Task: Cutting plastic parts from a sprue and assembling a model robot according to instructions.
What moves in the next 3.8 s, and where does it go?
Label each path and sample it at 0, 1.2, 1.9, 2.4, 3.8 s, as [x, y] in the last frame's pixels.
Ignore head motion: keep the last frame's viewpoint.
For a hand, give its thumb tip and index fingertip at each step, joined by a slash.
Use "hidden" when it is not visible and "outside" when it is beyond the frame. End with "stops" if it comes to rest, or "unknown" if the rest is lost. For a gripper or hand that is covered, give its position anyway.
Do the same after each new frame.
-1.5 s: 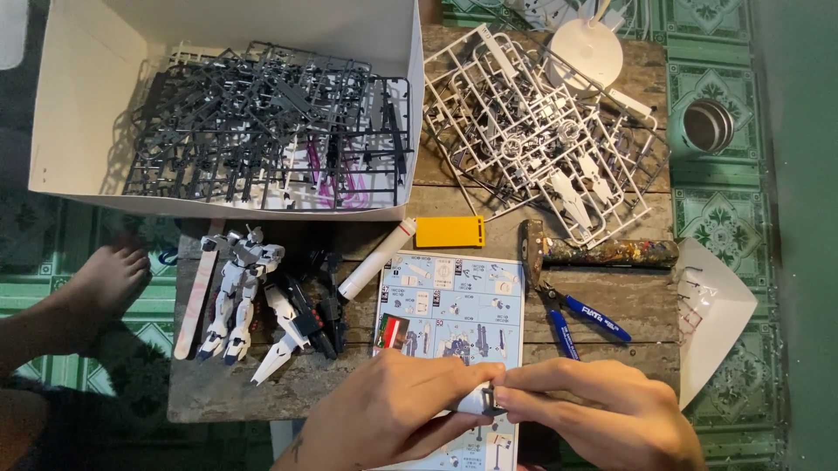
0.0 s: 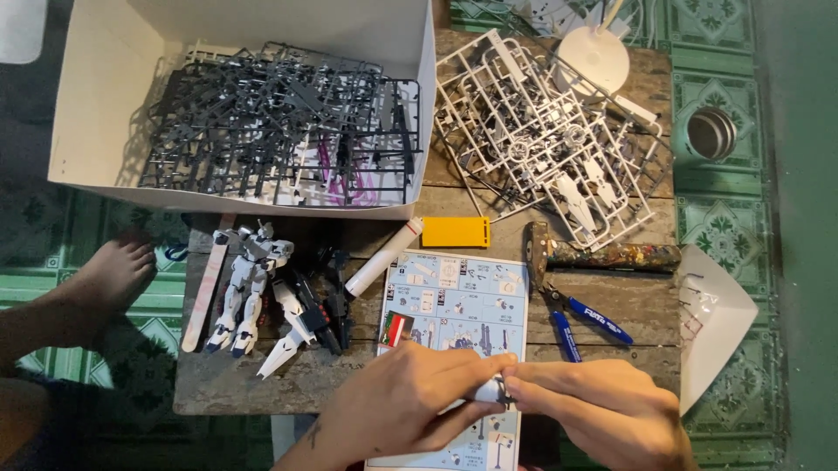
white and dark gray model part: [491, 390] [492, 387] [497, 384] [493, 381] [467, 354]
left hand: [496, 407]/[518, 361] [493, 395]/[492, 366] [496, 389]/[497, 363] [495, 410]/[511, 349] [464, 368]/[441, 364]
right hand: [536, 398]/[504, 388] [514, 384]/[510, 387] [514, 381]/[511, 387] [523, 384]/[521, 369] [489, 360]/[485, 344]

